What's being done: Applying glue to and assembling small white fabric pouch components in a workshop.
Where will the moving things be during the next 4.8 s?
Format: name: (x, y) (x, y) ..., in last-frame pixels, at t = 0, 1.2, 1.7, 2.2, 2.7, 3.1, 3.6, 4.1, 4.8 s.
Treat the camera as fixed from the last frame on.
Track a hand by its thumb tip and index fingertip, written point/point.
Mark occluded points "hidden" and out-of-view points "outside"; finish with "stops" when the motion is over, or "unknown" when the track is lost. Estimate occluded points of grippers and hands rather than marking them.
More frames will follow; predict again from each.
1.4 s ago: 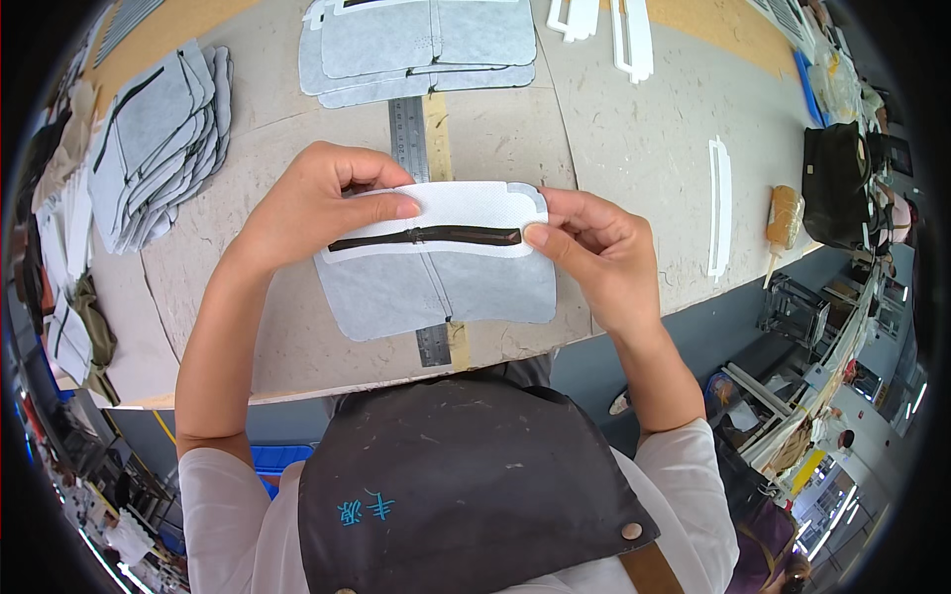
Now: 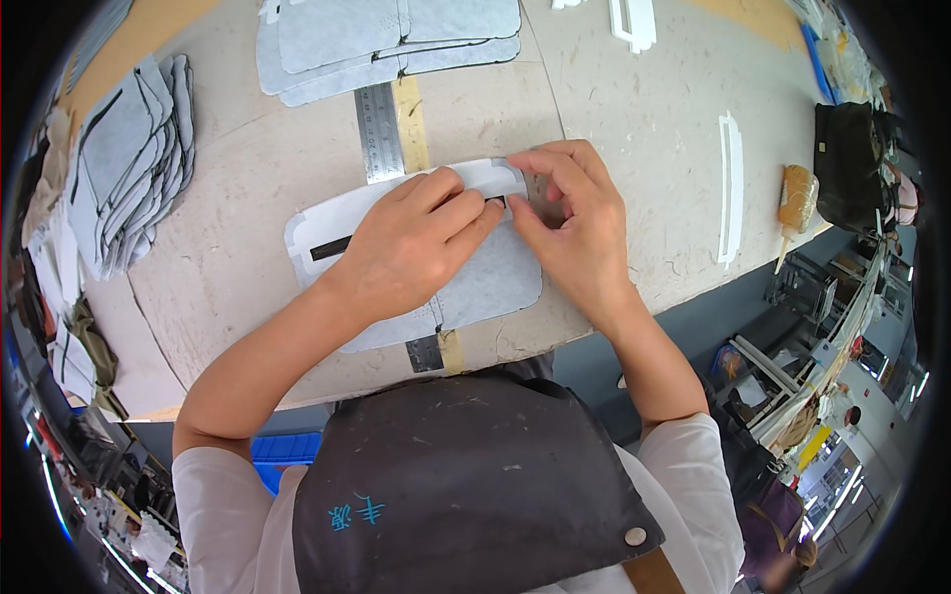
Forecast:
gray and black fabric pouch panel with white trim: (446, 282) (420, 257) (406, 267) (406, 267) (406, 267) (393, 282) (398, 287) (395, 299) (392, 304)
left hand: (460, 236)/(490, 206) (344, 223)/(358, 181) (312, 298)/(323, 263) (321, 299)/(333, 264) (322, 307)/(336, 276) (328, 295)/(323, 246) (342, 285)/(310, 207) (347, 306)/(310, 215) (324, 296)/(295, 218)
right hand: (521, 204)/(518, 167) (548, 223)/(529, 172) (474, 251)/(440, 197) (435, 277)/(393, 230) (431, 277)/(393, 236) (365, 234)/(331, 192) (321, 237)/(323, 214) (327, 251)/(326, 233) (327, 265)/(330, 240)

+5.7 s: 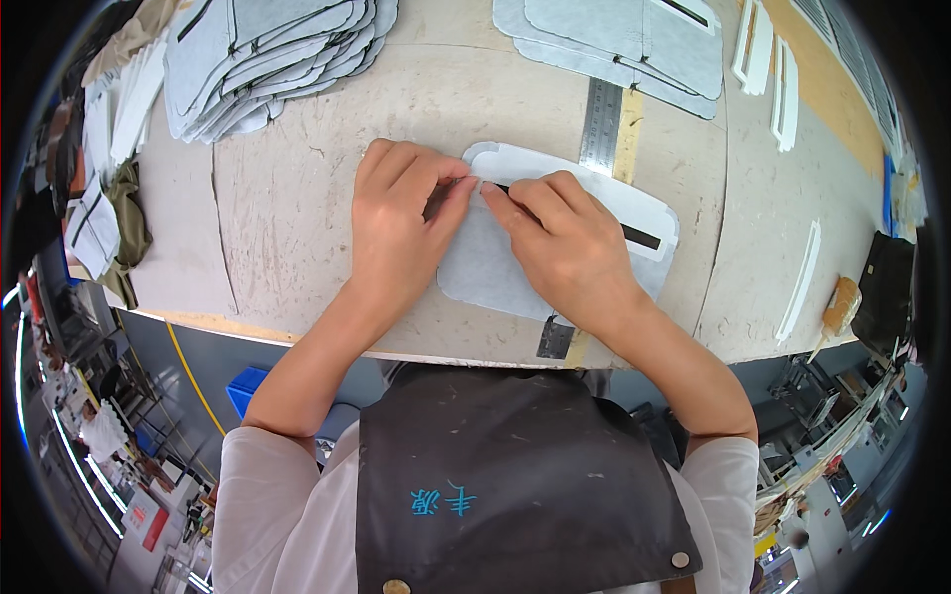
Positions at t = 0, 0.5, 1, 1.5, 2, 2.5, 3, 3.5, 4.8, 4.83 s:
gray and black fabric pouch panel with white trim: (556, 241) (557, 239) (560, 239) (558, 238) (555, 237) (559, 233) (548, 243) (561, 250) (547, 266) (537, 262)
left hand: (460, 183)/(459, 174) (463, 189)/(456, 188) (462, 192)/(458, 190) (464, 183)/(459, 184) (468, 180)/(460, 185) (468, 167)/(457, 171) (475, 160)/(467, 149) (477, 164)/(467, 153) (453, 199)/(457, 188) (441, 210)/(449, 192)
right hand: (519, 233)/(496, 193) (518, 234)/(498, 193) (524, 231)/(497, 199) (518, 231)/(498, 195) (513, 232)/(495, 196) (514, 229)/(496, 193) (535, 176)/(538, 130) (516, 169)/(523, 149) (618, 221)/(623, 173) (603, 240)/(603, 184)

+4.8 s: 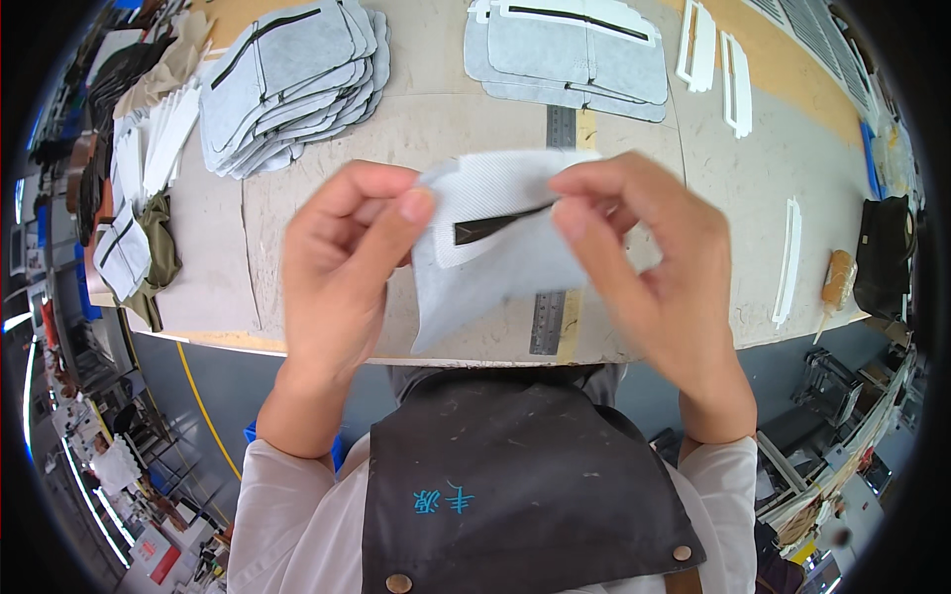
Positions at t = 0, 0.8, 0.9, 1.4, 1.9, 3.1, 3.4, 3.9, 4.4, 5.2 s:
gray and black fabric pouch panel with white trim: (508, 245) (475, 221) (477, 224) (483, 229) (473, 224) (567, 238) (569, 230) (576, 231) (556, 194) (573, 50)
left hand: (429, 207)/(436, 199) (472, 276)/(458, 197) (472, 281)/(457, 200) (469, 282)/(469, 210) (447, 244)/(446, 192) (453, 187)/(488, 207) (465, 191)/(499, 205) (483, 194)/(515, 207) (448, 141)/(475, 157) (343, 62)/(335, 57)
right hand: (561, 223)/(556, 180) (495, 253)/(491, 184) (495, 260)/(494, 187) unknown

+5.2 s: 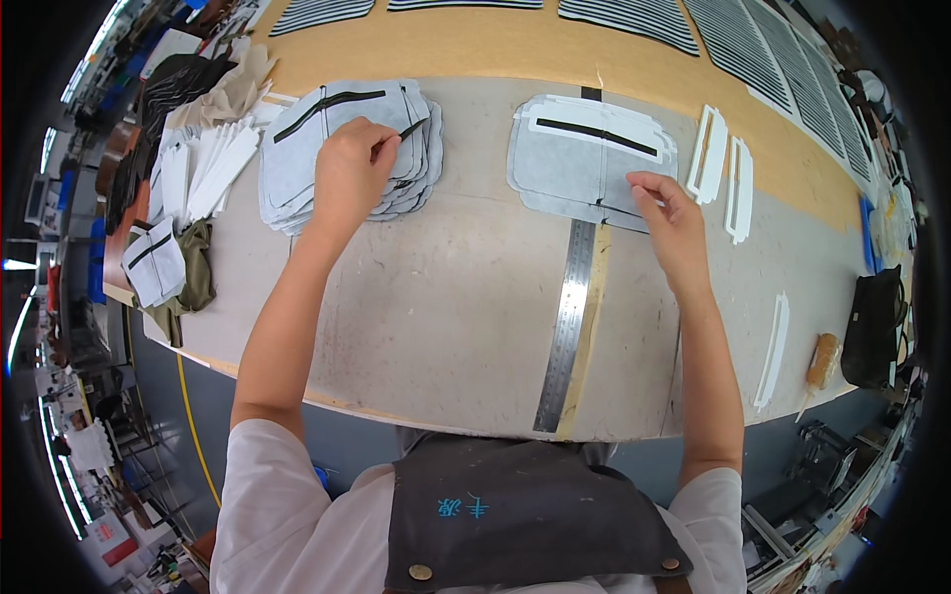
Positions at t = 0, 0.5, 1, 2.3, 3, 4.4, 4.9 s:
gray fabric pouch panel with black slit: (327, 126) (327, 119) (542, 326) (570, 338) (578, 337) stops
left hand: (395, 145)/(389, 139) (403, 152)/(391, 153) (481, 280)/(474, 243) (500, 298)/(475, 303) (555, 358)/(565, 286) (563, 373)/(582, 294) (693, 377)/(721, 359)
right hand: (635, 191)/(629, 177) (589, 204)/(557, 202) (620, 282)/(594, 277) (563, 365)/(580, 307) (572, 363)/(580, 309) (613, 359)/(652, 307) (768, 422)/(759, 400)

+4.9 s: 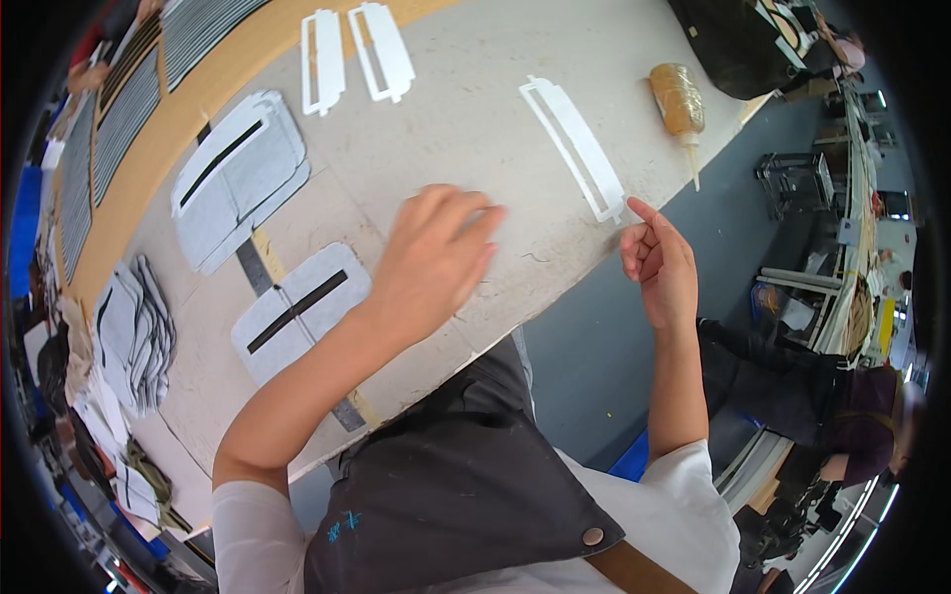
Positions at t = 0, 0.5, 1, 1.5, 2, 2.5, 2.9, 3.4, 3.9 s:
white slotted reinforcement strip: (578, 146) (570, 130) (529, 202) (293, 285) (290, 313) (295, 302) (301, 303) (303, 298) (305, 297)
left hand: (483, 256)/(494, 214) (614, 227)/(610, 207) (518, 205)/(508, 196) (218, 330)/(223, 336) (247, 351)/(249, 354) (251, 335)/(251, 339) (259, 334)/(254, 343) stops
right hand: (656, 216)/(628, 200) (655, 214)/(621, 205) (649, 172)/(635, 144) (428, 156)/(382, 214) (365, 254)/(370, 250) (361, 244)/(371, 242) (372, 245)/(381, 247) (373, 236)/(384, 241) (374, 231)/(384, 237)

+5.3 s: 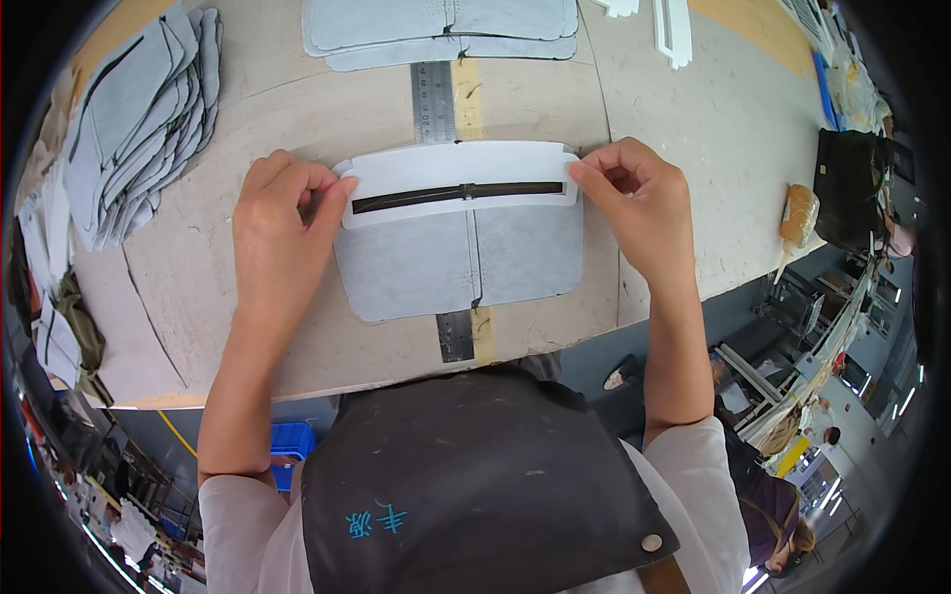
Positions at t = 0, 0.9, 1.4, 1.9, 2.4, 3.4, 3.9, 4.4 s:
right hand: (576, 170)/(585, 173) (572, 171)/(582, 172) (592, 223)/(576, 182) (599, 229)/(585, 181) (600, 228)/(585, 181) (599, 232)/(584, 185) (598, 230)/(584, 187) (591, 227)/(579, 195)

